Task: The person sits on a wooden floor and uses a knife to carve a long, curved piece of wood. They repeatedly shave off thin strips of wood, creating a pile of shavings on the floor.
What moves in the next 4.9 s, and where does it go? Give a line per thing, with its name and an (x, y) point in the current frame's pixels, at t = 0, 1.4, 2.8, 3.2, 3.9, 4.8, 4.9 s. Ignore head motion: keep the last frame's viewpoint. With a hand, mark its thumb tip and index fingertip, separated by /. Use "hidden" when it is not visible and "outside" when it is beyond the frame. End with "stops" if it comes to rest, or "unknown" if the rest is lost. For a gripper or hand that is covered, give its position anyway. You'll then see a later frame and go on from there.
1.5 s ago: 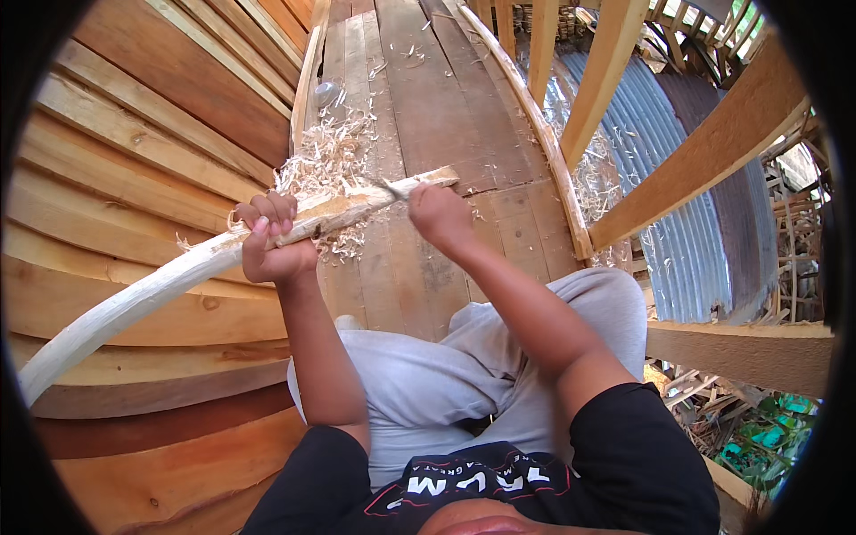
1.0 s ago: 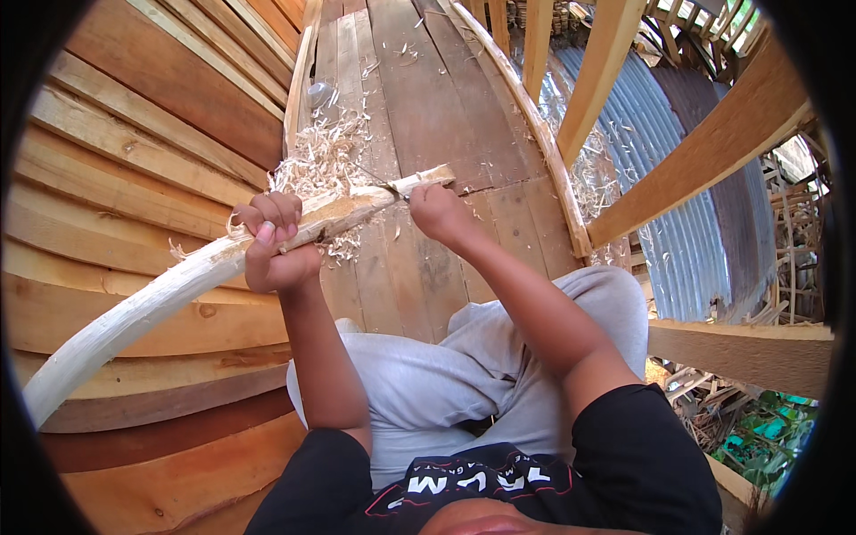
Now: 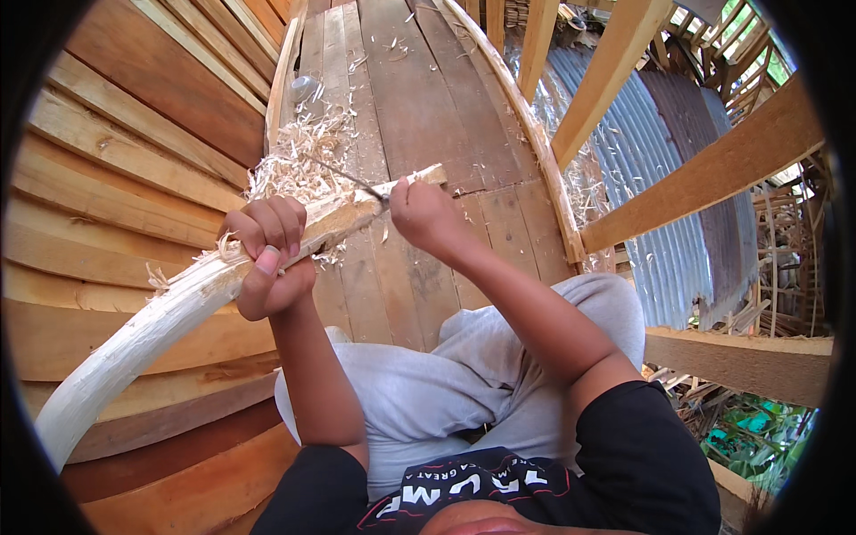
long pale wooden stick: (230, 272) (227, 250) (238, 243) (238, 245) (245, 247) (234, 249) (231, 249)
knife with dark handle: (377, 195) (415, 193) (405, 196) (430, 186) (419, 188) (406, 191) (407, 190)
left hand: (265, 257)/(253, 252) (225, 227)/(226, 237) (221, 224)/(222, 237) (222, 221)/(224, 242) (225, 220)/(228, 239) (218, 222)/(227, 240) (218, 219)/(227, 237)
right hand: (412, 190)/(417, 204) (430, 187)/(436, 203) (418, 187)/(423, 206) (448, 181)/(451, 203) (436, 191)/(442, 204) (430, 188)/(435, 206) (427, 188)/(432, 207)

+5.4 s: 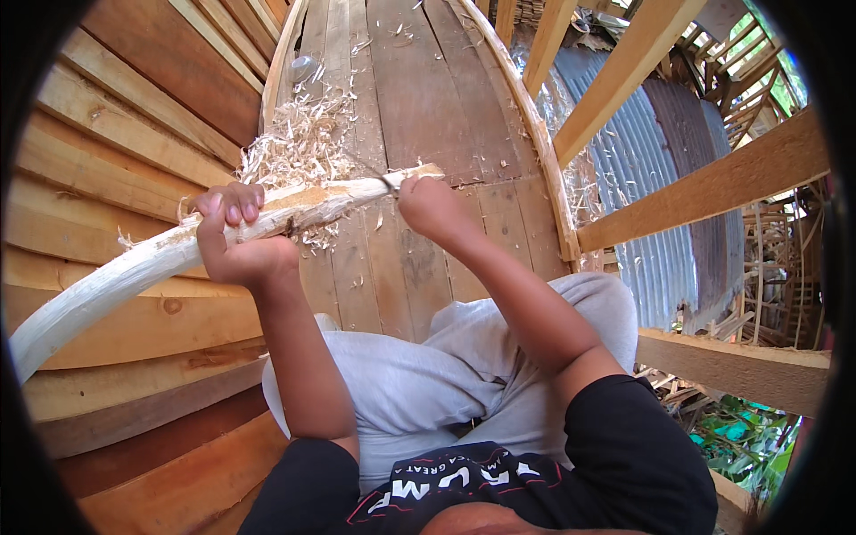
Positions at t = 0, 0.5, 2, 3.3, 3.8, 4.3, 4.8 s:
long pale wooden stick: (218, 231) (198, 240) (200, 247) (191, 224) (196, 243) (204, 247) (204, 252)
knife with dark handle: (389, 185) (359, 194) (363, 194) (364, 176) (381, 180) (376, 186) (373, 185)
left hand: (214, 200)/(216, 219) (219, 203)/(217, 218) (209, 201)/(216, 221) (223, 198)/(222, 200) (221, 232)/(220, 229) (239, 236)/(234, 227) (236, 251)/(228, 236)
right hand: (410, 184)/(415, 201) (387, 185)/(395, 214) (389, 187)/(396, 213) (396, 166)/(408, 194) (407, 175)/(409, 196) stops

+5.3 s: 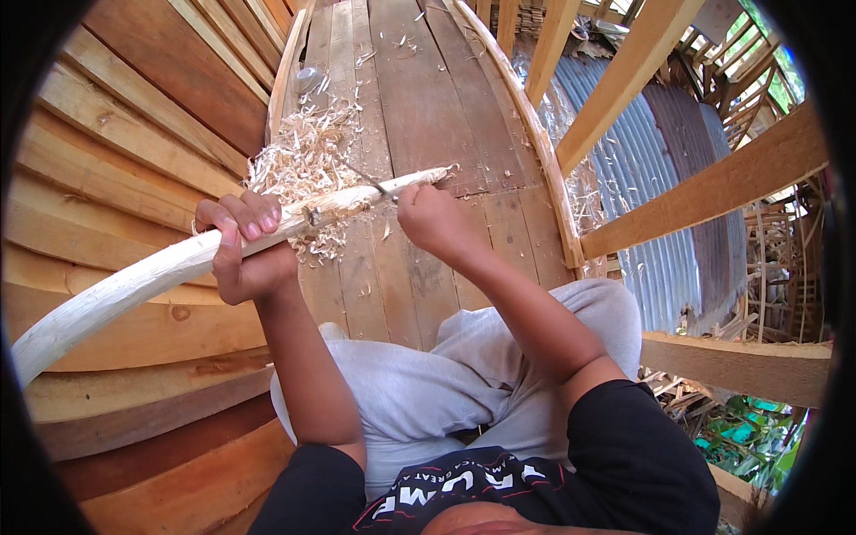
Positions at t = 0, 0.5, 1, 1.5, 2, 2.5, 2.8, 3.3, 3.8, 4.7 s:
knife with dark handle: (385, 193) (401, 188) (382, 195) (386, 188) (394, 185) (398, 179) (385, 190) (398, 186) (417, 184) (413, 184)
left hand: (227, 231)/(230, 226) (226, 219)/(229, 227) (224, 227)/(227, 238) (214, 213)/(217, 223) (225, 222)/(227, 233) (231, 221)/(232, 233) (230, 223)/(230, 231) (227, 230)/(228, 237) (231, 226)/(232, 231) (227, 222)/(228, 229)
right hand: (412, 185)/(414, 204) (423, 181)/(425, 198) (406, 186)/(411, 208) (416, 186)/(419, 206) (415, 186)/(420, 205) (415, 184)/(419, 203) (408, 185)/(412, 201) (420, 184)/(427, 204) (432, 179)/(433, 199) (431, 178)/(433, 199)

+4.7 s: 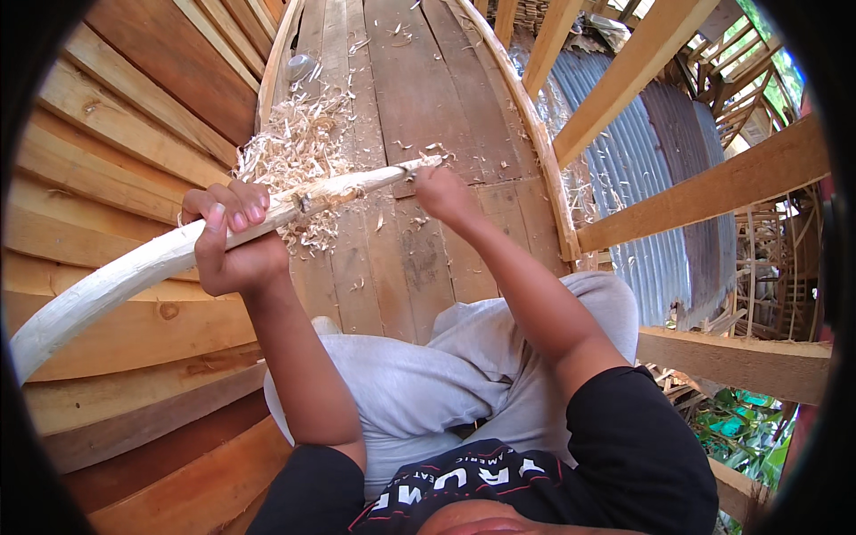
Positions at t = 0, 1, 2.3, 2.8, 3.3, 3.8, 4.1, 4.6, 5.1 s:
long pale wooden stick: (210, 237) (213, 250) (225, 230) (226, 233) (228, 233) (232, 233) (234, 229) (226, 233) (211, 243)
knife with dark handle: (408, 174) (458, 171) (447, 168) (390, 169) (412, 164) (413, 165) (421, 163) (412, 165) (435, 167)
left hand: (217, 215)/(218, 223) (243, 247)/(230, 229) (206, 215)/(207, 224) (218, 213)/(216, 220) (210, 211)/(209, 222) (205, 207)/(208, 227) (209, 206)/(207, 222) (204, 209)/(203, 225) (229, 212)/(221, 220)
right hand: (427, 169)/(427, 190) (476, 169)/(482, 184) (427, 175)/(430, 193) (414, 180)/(418, 195) (418, 172)/(420, 195) (413, 170)/(419, 194) (417, 169)/(421, 194) (418, 168)/(423, 193) (452, 173)/(459, 183)

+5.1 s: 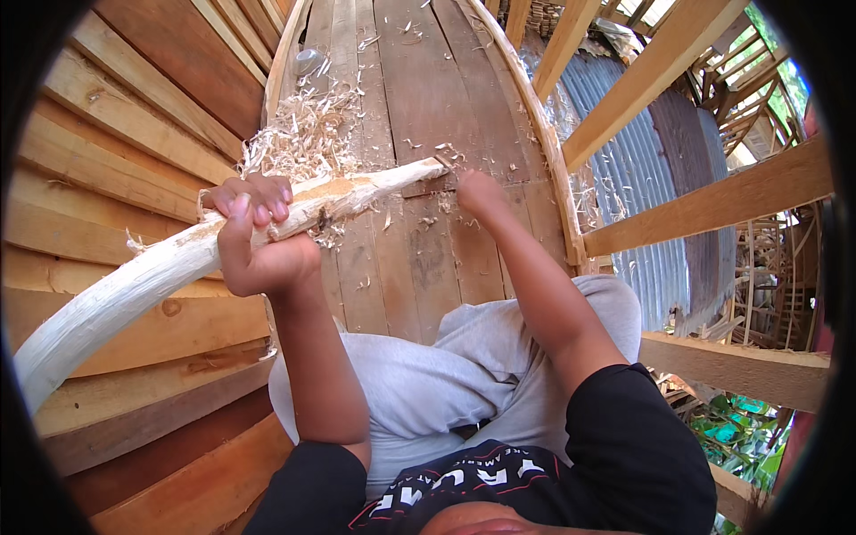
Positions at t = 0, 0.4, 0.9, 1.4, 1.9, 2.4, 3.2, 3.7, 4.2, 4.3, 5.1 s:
long pale wooden stick: (221, 241) (196, 276) (160, 300) (138, 317) (130, 332) (112, 358) (110, 370) (111, 366) (104, 376) (106, 367) (109, 356)
knife with dark handle: (451, 170) (488, 150) (479, 167) stops
left hand: (241, 209)/(231, 217) (159, 273)/(161, 275) (131, 293)/(136, 296) (108, 317)/(116, 319) (104, 323)/(110, 321) (98, 329)/(106, 335) (95, 353)/(99, 348) (99, 340)/(104, 340) (100, 344)/(105, 348) (99, 341)/(106, 346) (101, 333)/(104, 334)
right hand: (457, 174)/(463, 184) (487, 165)/(499, 170) (418, 170)/(444, 142) (378, 151)/(376, 141) (430, 191)/(464, 175) (451, 201)/(449, 201) (442, 185)/(439, 179) (461, 174)/(457, 172) (376, 196)/(368, 179) (390, 221)/(383, 205) (392, 180)/(395, 156)

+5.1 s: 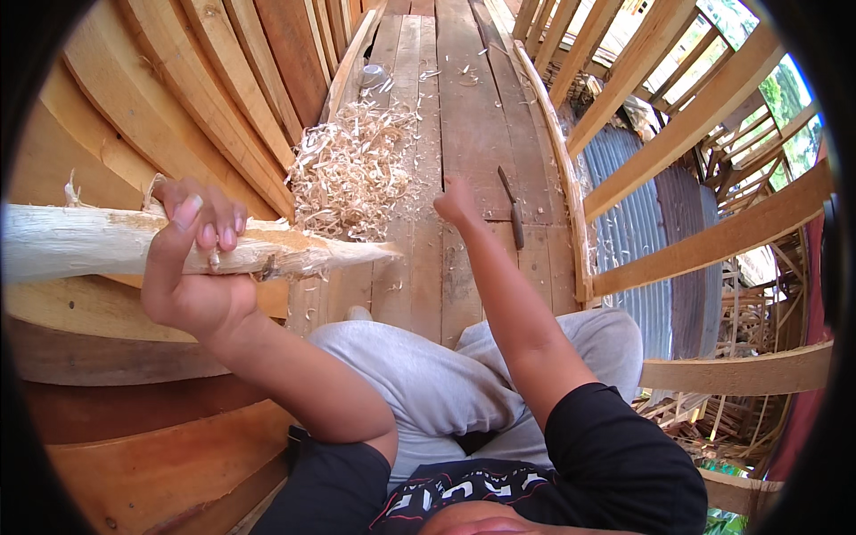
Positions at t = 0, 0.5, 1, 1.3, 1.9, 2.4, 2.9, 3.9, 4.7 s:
long pale wooden stick: (174, 242) (195, 251) (208, 255) (213, 254) (224, 242) (213, 240) (205, 235) (353, 110) (289, 17)
left hand: (183, 209)/(176, 217) (170, 213)/(168, 218) (165, 219)/(165, 223) (171, 217)/(169, 224) (186, 203)/(182, 208) (198, 195)/(196, 189) (202, 195)/(194, 202) (481, 168)/(447, 160) (460, 150)/(428, 124)
right hand: (439, 200)/(445, 180) (458, 215)/(478, 201) (452, 253)/(487, 253) (435, 260)/(465, 242) (515, 278)/(540, 269) (501, 272)/(496, 272) (569, 193)/(575, 189) (512, 233)/(517, 229) (526, 238)/(523, 238)

